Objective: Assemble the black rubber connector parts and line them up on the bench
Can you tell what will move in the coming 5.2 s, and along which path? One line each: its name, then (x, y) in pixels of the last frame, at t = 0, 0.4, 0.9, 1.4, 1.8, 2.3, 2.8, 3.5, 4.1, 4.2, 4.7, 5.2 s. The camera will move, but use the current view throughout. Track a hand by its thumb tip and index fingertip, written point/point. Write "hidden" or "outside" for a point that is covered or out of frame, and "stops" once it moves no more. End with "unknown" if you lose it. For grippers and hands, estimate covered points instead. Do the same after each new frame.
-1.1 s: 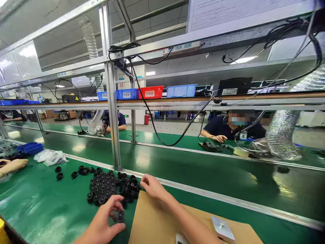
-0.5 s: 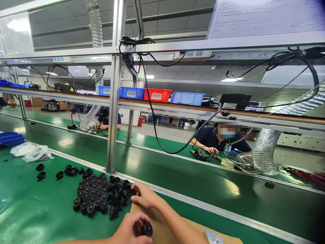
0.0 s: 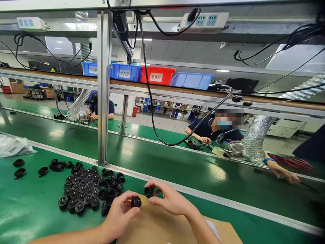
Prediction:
black round connector cap: (136, 202) (136, 199) (135, 199) (134, 198) (133, 199) (133, 200) (133, 198) (137, 195) (165, 185) (165, 185) (164, 188) (164, 188)
black connector base with tab: (149, 192) (145, 196) (142, 198) (141, 196) (140, 198) (140, 198) (140, 197) (143, 194) (165, 182) (165, 182) stops
black connector base with tab: hidden hidden hidden hidden hidden hidden hidden hidden hidden hidden (133, 201) (143, 191)
left hand: (140, 209)/(139, 197) (138, 205)/(140, 193) (139, 206)/(141, 194) (138, 205)/(139, 194) (138, 204)/(138, 195) (139, 207)/(138, 196) (137, 206)/(137, 194) (134, 209)/(134, 187) (95, 208)/(101, 210) (99, 208)/(105, 214) (109, 212)/(120, 194) (87, 209)/(98, 200)
right hand: (151, 201)/(146, 189) (147, 208)/(143, 196) (144, 205)/(140, 199) (143, 202)/(138, 198) (140, 200)/(143, 205) (143, 204)/(140, 202) (144, 208)/(137, 195) (147, 194)/(144, 193) (161, 182)/(160, 178) (154, 189)/(153, 184) (136, 214)/(128, 200) (145, 196)/(140, 196)

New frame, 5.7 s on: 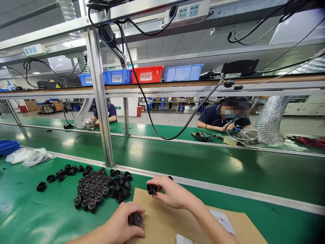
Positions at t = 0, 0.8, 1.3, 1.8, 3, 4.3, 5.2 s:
black round connector cap: (137, 219) (132, 198) (131, 197) (131, 198) (131, 200) hidden (156, 182)
black connector base with tab: (152, 189) (139, 196) (137, 196) (136, 197) (137, 198) hidden (156, 178)
left hand: (141, 237)/(145, 214) (135, 203)/(137, 188) (133, 203)/(136, 189) (134, 204)/(136, 192) (136, 207)/(137, 193) (125, 204)/(127, 197) (109, 182)/(110, 179)
right hand: (157, 195)/(153, 197) (147, 202)/(142, 202) (143, 202)/(135, 196) (142, 201)/(133, 196) (139, 202)/(141, 204) (154, 193)/(147, 183) (152, 207)/(147, 202)

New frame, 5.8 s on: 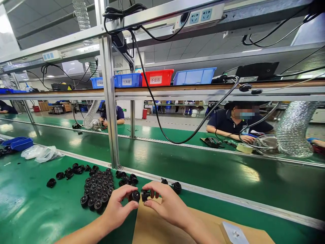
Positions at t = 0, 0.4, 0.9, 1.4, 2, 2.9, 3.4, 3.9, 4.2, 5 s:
black round connector cap: (135, 197) (136, 199) (135, 197) (136, 201) (143, 187) (158, 190) stops
black connector base with tab: (145, 197) (143, 198) (143, 197) (143, 202) (149, 186) (158, 185) stops
black round connector cap: hidden hidden hidden hidden hidden hidden hidden (125, 195) (128, 189) (133, 192)
black connector base with tab: hidden hidden hidden hidden hidden hidden hidden (135, 195) (151, 188) (141, 185)
left hand: (138, 203)/(139, 192) (139, 206)/(141, 194) (138, 203)/(140, 192) (139, 207)/(141, 193) (133, 196)/(133, 177) (106, 204)/(111, 188) (106, 200)/(112, 189) (128, 202)/(130, 195) (135, 194)/(133, 188) (135, 195)/(137, 182)
right hand: (146, 202)/(142, 193) (144, 205)/(138, 195) (142, 205)/(143, 201) (143, 197)/(149, 209) (148, 188)/(147, 185) (130, 206)/(128, 192) (120, 228)/(125, 213) (133, 228)/(136, 218) (146, 195)/(146, 188) (142, 184)/(138, 182)

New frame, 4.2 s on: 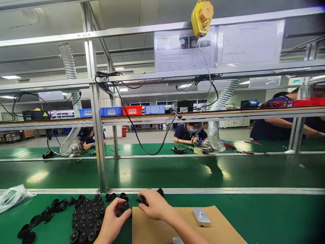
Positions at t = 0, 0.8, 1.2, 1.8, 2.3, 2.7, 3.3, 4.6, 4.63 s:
black round connector cap: (123, 207) (128, 206) (128, 206) (130, 208) (129, 207) (131, 210) (130, 207) (168, 197) (168, 197)
black connector base with tab: (143, 200) (135, 196) (133, 201) (135, 204) (134, 202) (136, 207) (136, 204) (168, 194) (168, 194)
left hand: (131, 210)/(128, 206) (131, 209)/(131, 198) (132, 211)/(132, 200) (134, 213)/(133, 203) (134, 213)/(132, 203) (135, 216)/(135, 205) (133, 216)/(131, 201) (95, 237)/(103, 223) (95, 236)/(103, 224)
right hand: (140, 208)/(138, 202) (135, 196)/(132, 196) (133, 204)/(129, 203) (136, 211)/(133, 206) (136, 210)/(132, 205) (137, 209)/(144, 217) (137, 208)/(138, 213) (137, 227)/(131, 210) (136, 228)/(130, 210)

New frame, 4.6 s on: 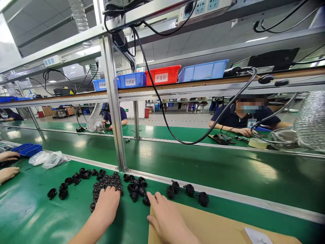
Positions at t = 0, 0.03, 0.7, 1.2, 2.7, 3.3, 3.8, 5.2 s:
black round connector cap: hidden hidden (137, 212) (146, 201) (146, 202) (147, 205) (146, 200) hidden
black connector base with tab: (146, 201) (146, 201) (149, 207) (156, 198) (154, 200) (154, 205) (153, 199) hidden
left hand: (109, 212)/(117, 200) (109, 211)/(117, 201) (139, 223)/(139, 210) (151, 208)/(151, 195) (152, 207)/(150, 195) (150, 205)/(153, 198) (149, 206)/(149, 193) (117, 199)/(119, 186)
right hand: (153, 216)/(147, 195) (152, 217)/(146, 195) (153, 214)/(149, 207) (161, 206)/(154, 195) (154, 205)/(150, 200) (159, 203)/(151, 205) (156, 207)/(155, 196) (170, 202)/(154, 188)

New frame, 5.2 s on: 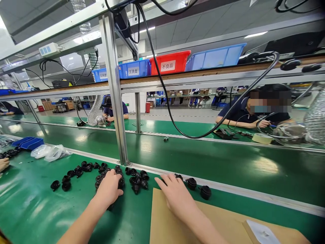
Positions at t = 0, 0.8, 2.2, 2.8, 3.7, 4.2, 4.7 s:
black round connector cap: hidden (132, 197) (151, 193) (149, 193) (148, 194) (148, 194) (149, 196)
black connector base with tab: hidden (143, 200) (160, 192) (156, 193) (156, 193) (155, 194) (158, 196)
left hand: (119, 191)/(121, 179) (130, 202)/(131, 195) (156, 202)/(155, 188) (155, 200)/(155, 187) (154, 200)/(154, 187) (153, 200)/(152, 185) (153, 203)/(149, 179)
right hand: (172, 194)/(156, 181) (146, 205)/(146, 203) (161, 201)/(159, 192) (158, 203)/(154, 192) (155, 196)/(161, 199) (159, 192)/(155, 192) (158, 200)/(160, 202)

